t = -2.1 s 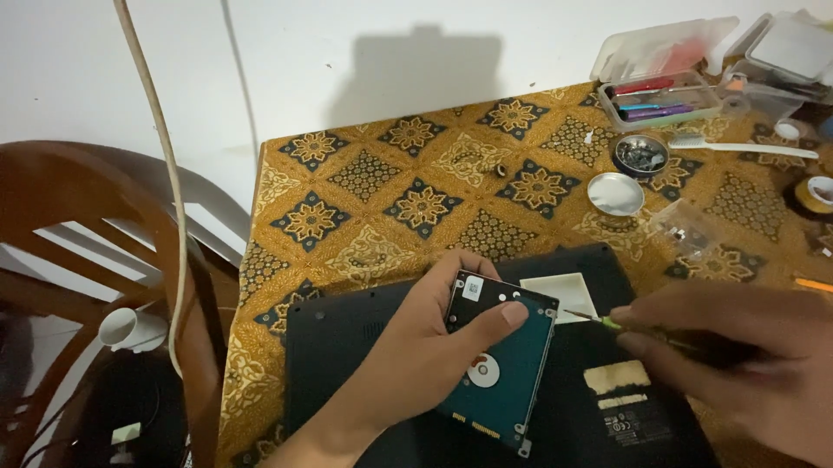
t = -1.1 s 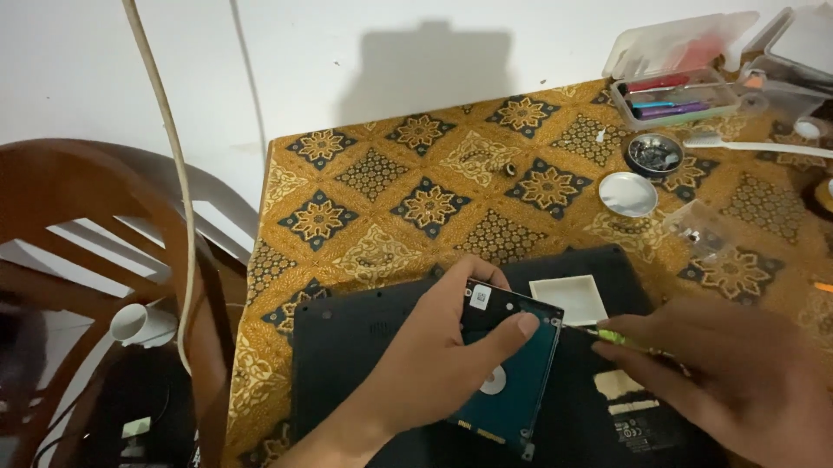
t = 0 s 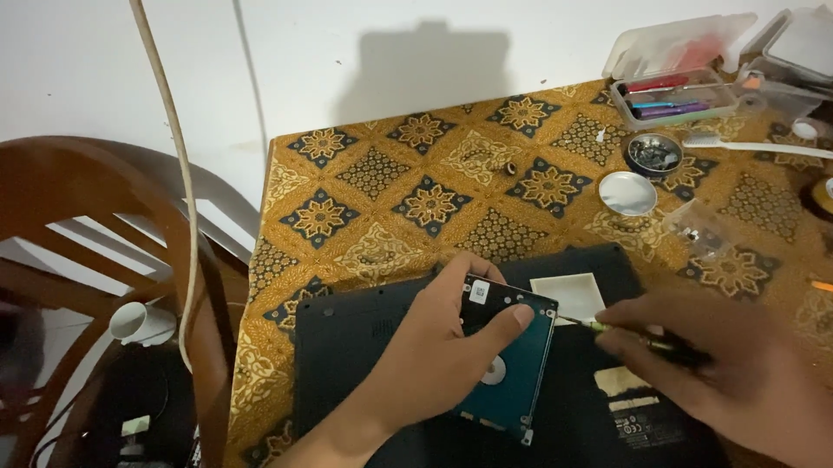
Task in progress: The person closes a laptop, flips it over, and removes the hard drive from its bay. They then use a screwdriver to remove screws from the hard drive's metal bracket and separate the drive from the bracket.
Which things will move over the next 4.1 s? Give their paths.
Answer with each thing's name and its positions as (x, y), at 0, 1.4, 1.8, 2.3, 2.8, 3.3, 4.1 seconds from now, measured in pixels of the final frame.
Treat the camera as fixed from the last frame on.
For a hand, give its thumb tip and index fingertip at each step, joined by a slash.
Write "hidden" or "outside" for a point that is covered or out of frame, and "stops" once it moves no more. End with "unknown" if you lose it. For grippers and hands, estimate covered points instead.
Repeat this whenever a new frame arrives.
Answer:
teal and black hard drive: (508, 358) (510, 360) (508, 357) (524, 372) (509, 353) (512, 329) (528, 351)
green screwdriver: (627, 334) (630, 335) (636, 325) (645, 322) (635, 299) (614, 341) (614, 349)
left hand: (528, 306)/(511, 293) (528, 301)/(507, 296) (525, 296)/(506, 294) (547, 314)/(526, 303) (527, 292)/(506, 285) (521, 294)/(494, 259) (537, 310)/(516, 276)
right hand: (612, 345)/(597, 320) (614, 355)/(596, 314) (613, 338)/(595, 300) (591, 340)/(583, 339) (603, 318)/(591, 291) (567, 386)/(558, 335) (570, 425)/(568, 321)

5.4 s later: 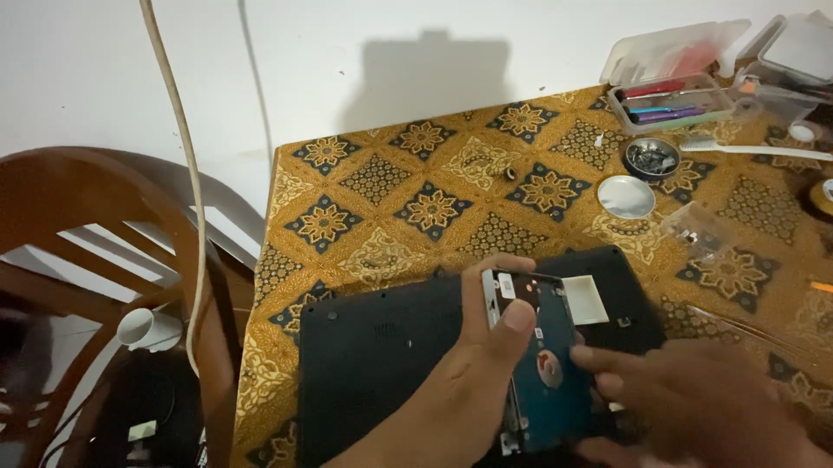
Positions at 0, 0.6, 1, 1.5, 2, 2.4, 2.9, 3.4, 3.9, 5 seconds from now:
teal and black hard drive: (547, 361) (526, 353) (533, 367) (547, 386) (557, 407) (571, 393) (570, 389) (555, 387) (542, 379) (614, 418)
perforated metal drive bracket: (502, 364) (498, 358) (502, 374) (522, 379) (525, 371) (531, 366) (526, 373) (519, 374) (507, 361) (426, 313)
green screwdriver: hidden hidden (613, 454) (609, 429) (612, 431) (627, 427) (636, 428) (613, 444) outside (719, 349)
left hand: (508, 295)/(534, 270) (479, 269)/(489, 283) (493, 297)/(505, 269) (536, 322)/(540, 293) (544, 324)/(538, 291) (542, 334)/(532, 292) (542, 335)/(540, 295) (539, 330)/(536, 295) (506, 307)/(509, 275) (377, 267)/(415, 204)
right hand: (585, 444)/(595, 375) (597, 462)/(572, 403) (593, 437)/(564, 369) outside/(567, 378) (572, 454)/(576, 374) (583, 454)/(574, 367) (588, 449)/(589, 370) outside/(578, 380) outside/(577, 411) (652, 381)/(654, 363)

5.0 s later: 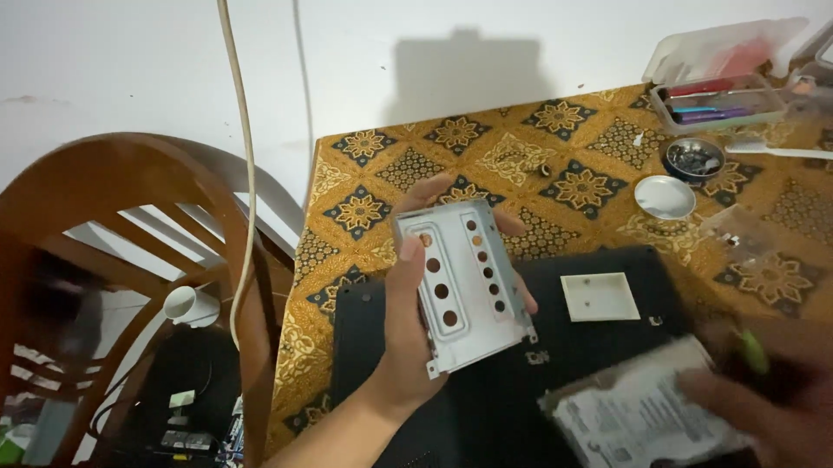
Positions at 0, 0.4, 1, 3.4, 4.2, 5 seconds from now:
teal and black hard drive: (638, 413) (617, 406) (599, 435) (593, 388) stops
perforated metal drive bracket: (462, 286) (449, 272) (433, 238) (442, 224) stops
green screwdriver: (752, 351) (680, 331) hidden (743, 351) (700, 439) outside
left hand: (420, 241)/(455, 187) (428, 234)/(439, 203) (427, 259)/(421, 237) (574, 456)/(591, 336) (554, 436)/(575, 335) (556, 434)/(573, 345)
right hand: (679, 379)/(682, 362) (638, 369)/(616, 353) (664, 446)/(619, 426) (775, 329)/(730, 359) (699, 413)/(653, 448) outside

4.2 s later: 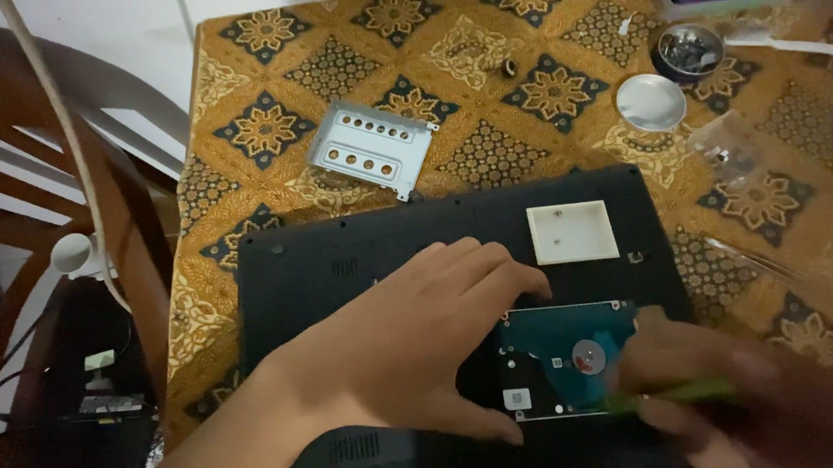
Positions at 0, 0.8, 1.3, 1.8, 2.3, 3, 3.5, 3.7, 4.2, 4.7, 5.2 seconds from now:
green screwdriver: (677, 394) (626, 440) (623, 448) (624, 440) (617, 433) (617, 427) (624, 419) (644, 428) (627, 394) (637, 389) (750, 284)
left hand: (527, 441)/(552, 296) (529, 435)/(547, 307) (530, 433)/(544, 313) (533, 442)/(540, 317) (534, 441)/(541, 321) (538, 437)/(540, 319) (537, 425)/(536, 306) (534, 425)/(536, 303) (531, 425)/(530, 307) stops
right hand: (682, 369)/(622, 400) (586, 462)/(603, 440) (605, 456)/(593, 425) (647, 451)/(620, 378) (638, 449)/(589, 408) outside/(597, 418) (633, 443)/(602, 411) (638, 431)/(569, 407) (651, 370)/(577, 357) (615, 428)/(667, 344) (678, 335)/(688, 258)

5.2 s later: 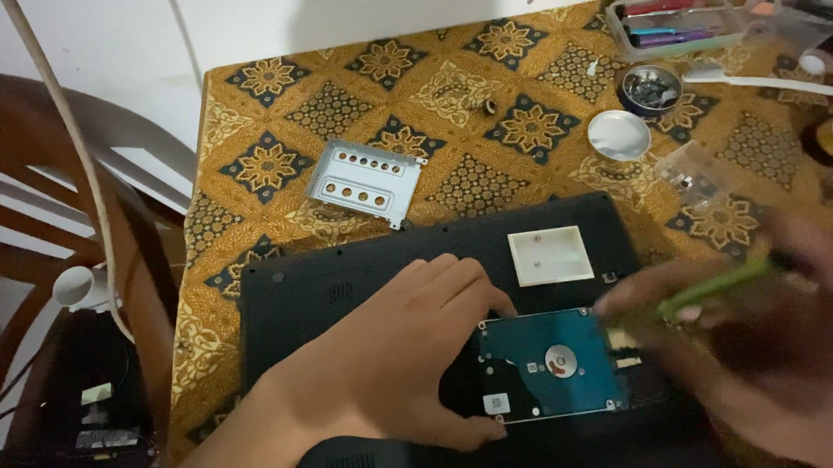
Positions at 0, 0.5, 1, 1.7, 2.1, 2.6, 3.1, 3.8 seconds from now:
green screwdriver: (696, 294) (692, 244) (651, 292) (759, 225) (753, 224) (631, 237) (633, 234) (622, 233)
left hand: (508, 433)/(514, 323) (539, 368)/(525, 297) (561, 341)/(543, 307) (572, 251)/(560, 258) (558, 258)/(556, 243) (564, 259)/(564, 225) (541, 240)/(526, 269) (518, 251)/(549, 262)
right hand: (641, 342)/(643, 272) (651, 274)/(674, 215) (629, 314)/(657, 257) (723, 251)/(770, 195) (713, 243)/(720, 212) (618, 269)/(591, 244) (612, 273)/(595, 255) (610, 281)/(594, 258)

